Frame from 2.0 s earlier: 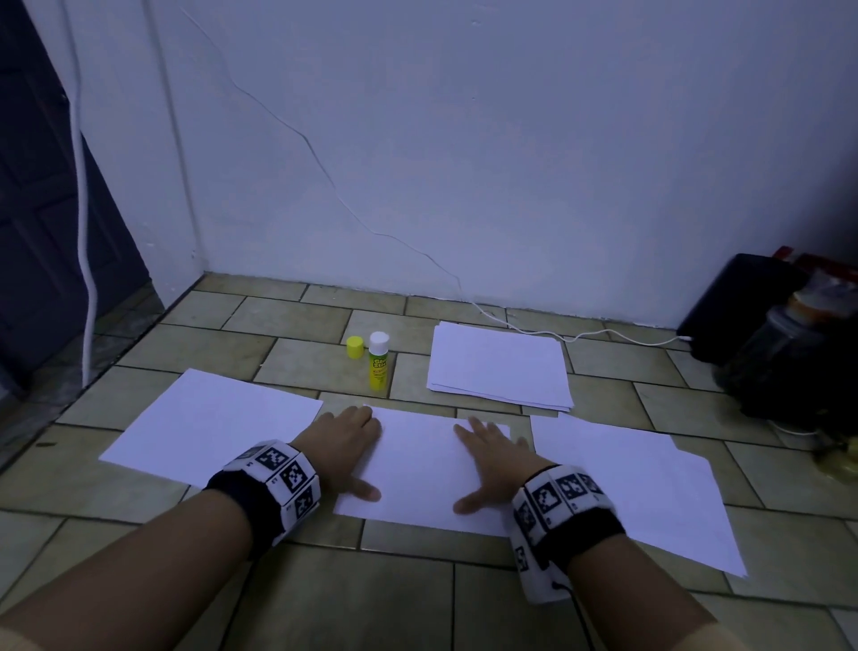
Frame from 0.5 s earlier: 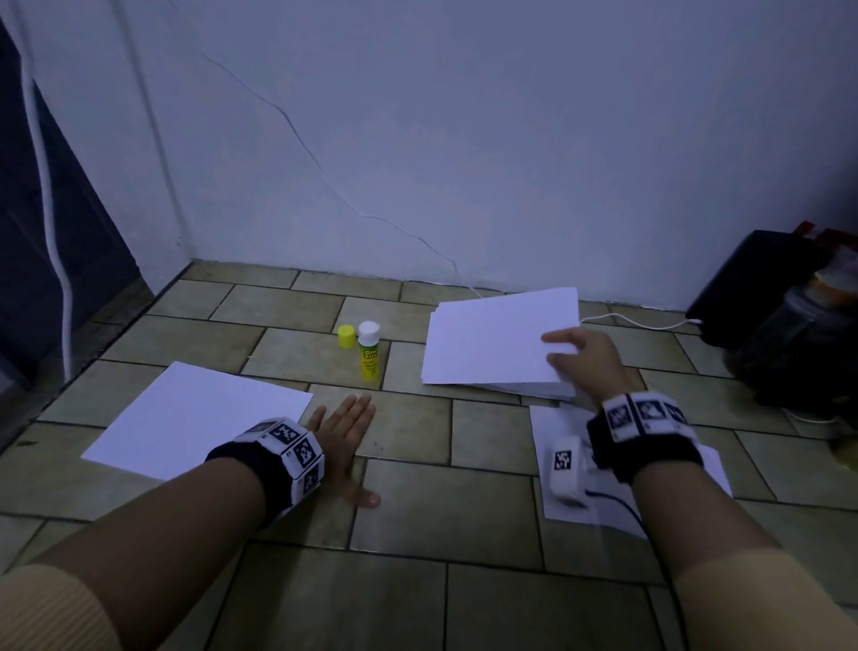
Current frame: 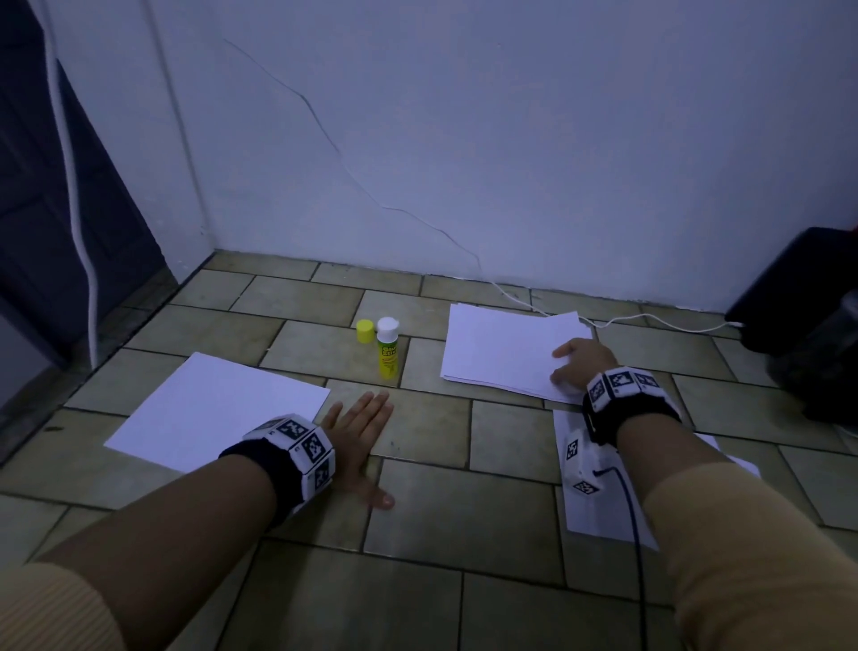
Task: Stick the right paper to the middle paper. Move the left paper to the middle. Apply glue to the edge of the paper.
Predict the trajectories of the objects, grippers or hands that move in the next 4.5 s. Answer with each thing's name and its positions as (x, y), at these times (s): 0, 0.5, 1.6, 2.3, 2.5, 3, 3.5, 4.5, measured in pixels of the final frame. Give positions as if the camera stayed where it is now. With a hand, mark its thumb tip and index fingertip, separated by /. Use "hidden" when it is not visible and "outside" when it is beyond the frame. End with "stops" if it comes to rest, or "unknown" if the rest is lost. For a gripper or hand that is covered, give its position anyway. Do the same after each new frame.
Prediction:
white paper sheet: (217, 411) (217, 411) (222, 417) (229, 376) (367, 428) (411, 472) (413, 470) (419, 462)
yellow glue stick: (387, 348) (387, 348) (387, 348) (387, 348) (387, 348) (387, 348) (387, 348) (501, 387)
left hand: (394, 501)/(389, 399) (394, 499)/(388, 397) (288, 437)/(258, 394) (298, 392)/(273, 372) (410, 455)/(386, 425) (439, 500)/(441, 449) (431, 506)/(444, 444) (454, 504)/(451, 431)
right hand: (556, 376)/(554, 358) (525, 415)/(581, 407) (530, 553)/(593, 436) (534, 537)/(592, 433) (522, 511)/(588, 426) (538, 448)/(582, 468) (439, 369)/(453, 364) (491, 396)/(482, 380)

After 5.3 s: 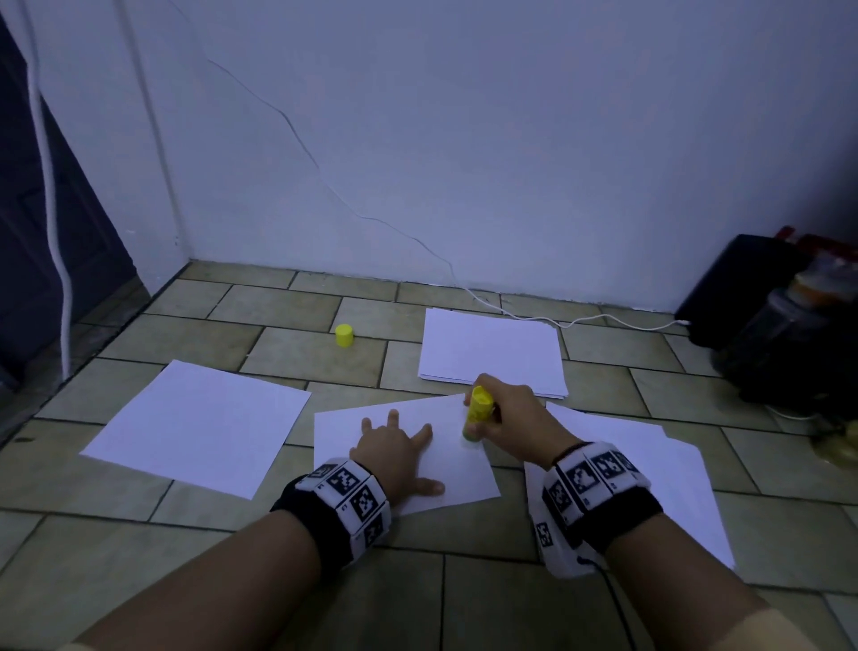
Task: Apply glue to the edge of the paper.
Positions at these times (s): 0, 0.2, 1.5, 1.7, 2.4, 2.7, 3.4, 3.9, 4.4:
white paper sheet: (405, 454) (409, 458) (401, 468) (407, 469) (403, 468) (403, 473) (406, 474) (405, 487) (421, 467)
yellow glue stick: (477, 413) (491, 442) (424, 387) (459, 418) (505, 397) (467, 381) (493, 431) (492, 382) (437, 367)
left hand: (441, 488)/(428, 421) (413, 455)/(426, 419) (405, 488)/(388, 421) (405, 486)/(390, 422) (404, 484)/(411, 432) (421, 488)/(423, 434) (403, 449)/(426, 422) (408, 465)/(401, 417) (388, 449)/(374, 415)
right hand: (470, 428)/(469, 408) (481, 457)/(479, 435) (416, 392)/(427, 374) (449, 427)/(461, 408) (497, 397)/(509, 391) (461, 384)/(469, 374) (479, 437)/(495, 425) (480, 378)/(494, 372) (430, 367)/(440, 359)

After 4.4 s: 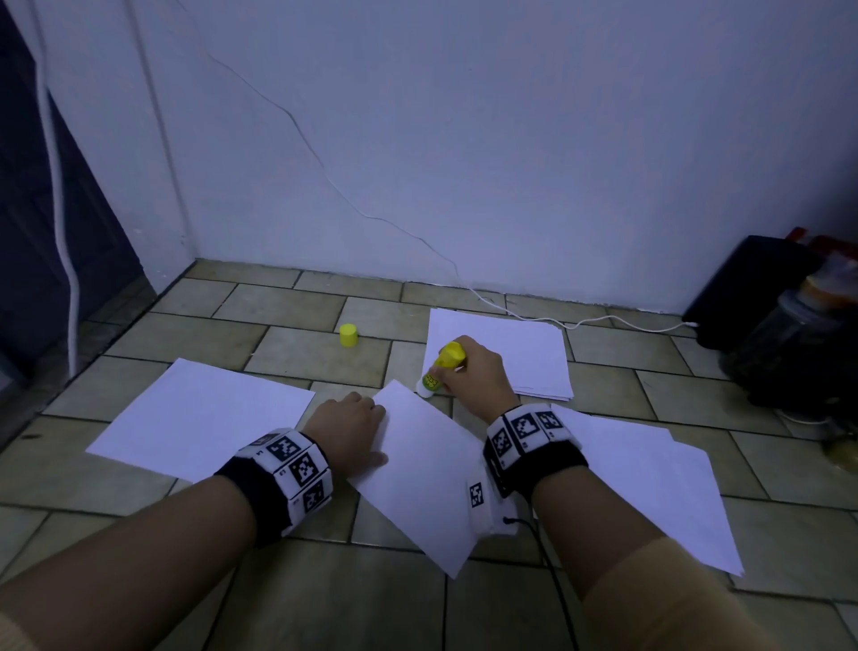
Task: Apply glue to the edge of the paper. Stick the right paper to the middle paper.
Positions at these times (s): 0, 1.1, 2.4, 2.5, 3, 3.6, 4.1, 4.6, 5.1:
white paper sheet: (424, 470) (414, 471) (410, 446) (410, 446) (410, 446) (410, 446) (410, 446) hidden hidden
white paper sheet: (619, 456) (619, 456) (619, 456) (619, 456) (583, 466) (609, 462) (470, 429) (442, 444) (439, 445)
yellow glue stick: (441, 368) (508, 429) (373, 346) stops
left hand: (392, 450)/(378, 415) (365, 433)/(388, 401) (363, 471)/(365, 399) (363, 471)/(365, 399) (365, 484)/(365, 397) stops
right hand: (434, 368)/(445, 360) (501, 439)/(500, 422) (377, 352)/(384, 333) (374, 369)/(389, 338) (501, 433)/(536, 397) (564, 451)/(572, 414) (442, 434)/(461, 384) (384, 441)/(426, 407) (378, 441)/(424, 406)

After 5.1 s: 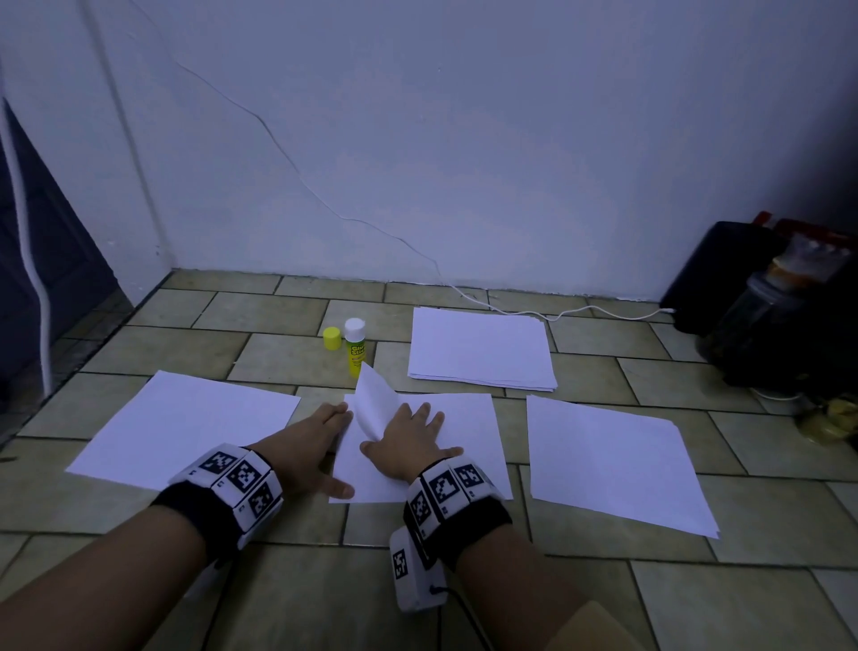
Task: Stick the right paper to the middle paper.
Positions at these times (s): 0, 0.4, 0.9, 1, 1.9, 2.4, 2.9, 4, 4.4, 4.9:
white paper sheet: (426, 442) (426, 443) (420, 446) (420, 446) (420, 451) (419, 448) (413, 450) (410, 488) (422, 481) (416, 473)
left hand: (360, 488)/(353, 399) (358, 489)/(354, 401) (355, 488)/(355, 403) (349, 481)/(356, 402) (359, 471)/(352, 401) (362, 477)/(351, 397) (358, 481)/(350, 400) (367, 470)/(364, 404) (368, 469)/(362, 406) (360, 466)/(369, 414)
right hand: (366, 442)/(411, 405) (361, 445)/(412, 405) (335, 455)/(391, 410) (335, 451)/(390, 413) (382, 463)/(386, 416) (363, 457)/(372, 420) (426, 431)/(437, 397) (376, 459)/(367, 407) (421, 420)/(429, 393) (419, 430)/(412, 418)

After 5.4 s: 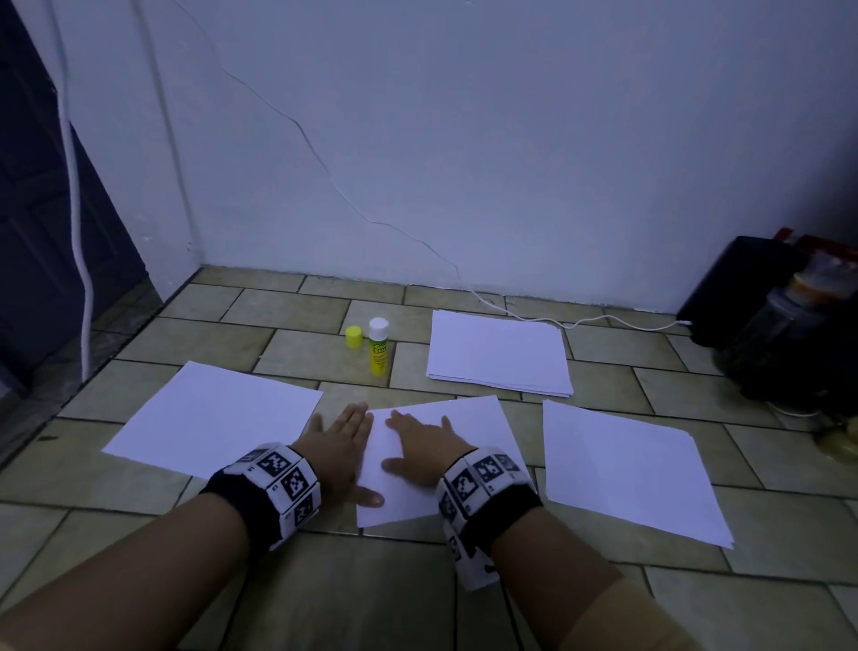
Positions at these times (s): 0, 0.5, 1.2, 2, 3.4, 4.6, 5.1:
white paper sheet: (442, 458) (437, 461) (437, 473) (451, 476) (436, 436) (496, 349) (500, 350)
left hand: (380, 497)/(367, 411) (396, 473)/(360, 422) (395, 466)/(383, 403) (391, 450)/(414, 408) (402, 475)/(373, 395) (401, 474)/(378, 397) (397, 487)/(375, 398)
right hand: (382, 457)/(388, 411) (468, 451)/(487, 406) (387, 457)/(394, 402) (432, 457)/(409, 411) (484, 445)/(476, 422) (532, 377)/(533, 359) (511, 467)/(562, 400)

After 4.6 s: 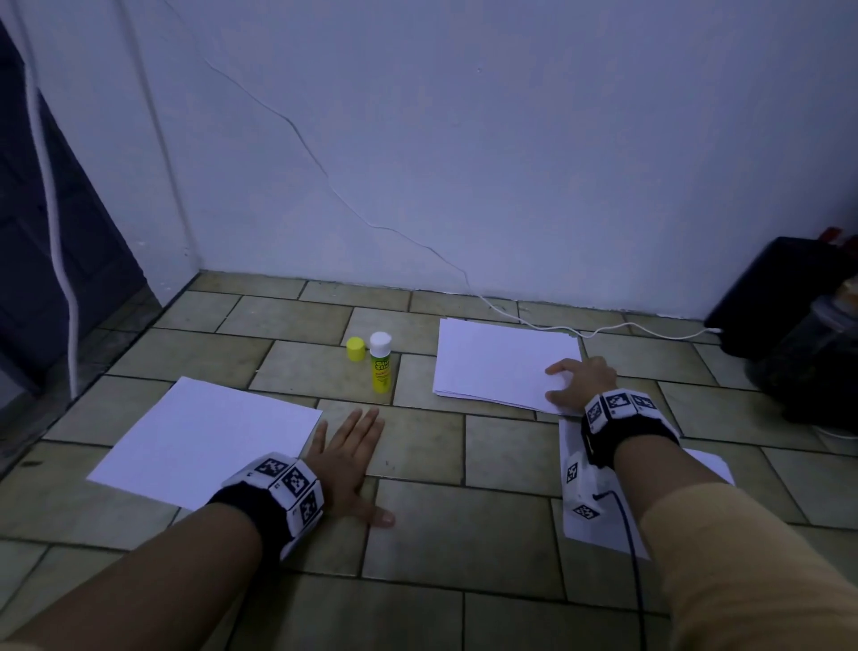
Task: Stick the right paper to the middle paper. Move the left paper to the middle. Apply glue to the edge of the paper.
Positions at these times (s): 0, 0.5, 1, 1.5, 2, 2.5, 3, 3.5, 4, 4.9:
white paper sheet: (208, 442) (208, 442) (208, 442) (209, 448) (204, 443) (311, 427) (398, 481) (402, 477) (404, 475) (416, 485)
yellow glue stick: (381, 362) (381, 362) (381, 362) (381, 362) (381, 362) (381, 362) (381, 362) (381, 362) (385, 361) (481, 403)
left hand: (402, 517)/(381, 417) (400, 519)/(378, 418) (390, 489)/(381, 418) (272, 484)/(250, 415) (246, 445)/(257, 412) (338, 430)/(345, 404) (438, 507)/(437, 457) (419, 528)/(442, 455) (420, 532)/(433, 465) (456, 531)/(449, 451)
right hand: (548, 393)/(548, 373) (525, 505)/(580, 421) (537, 568)/(576, 446) (535, 576)/(578, 448) (537, 578)/(577, 447) (509, 507)/(571, 444) (549, 453)/(564, 450) (433, 390)/(443, 385) (379, 368)/(392, 358) (472, 416)/(480, 393)

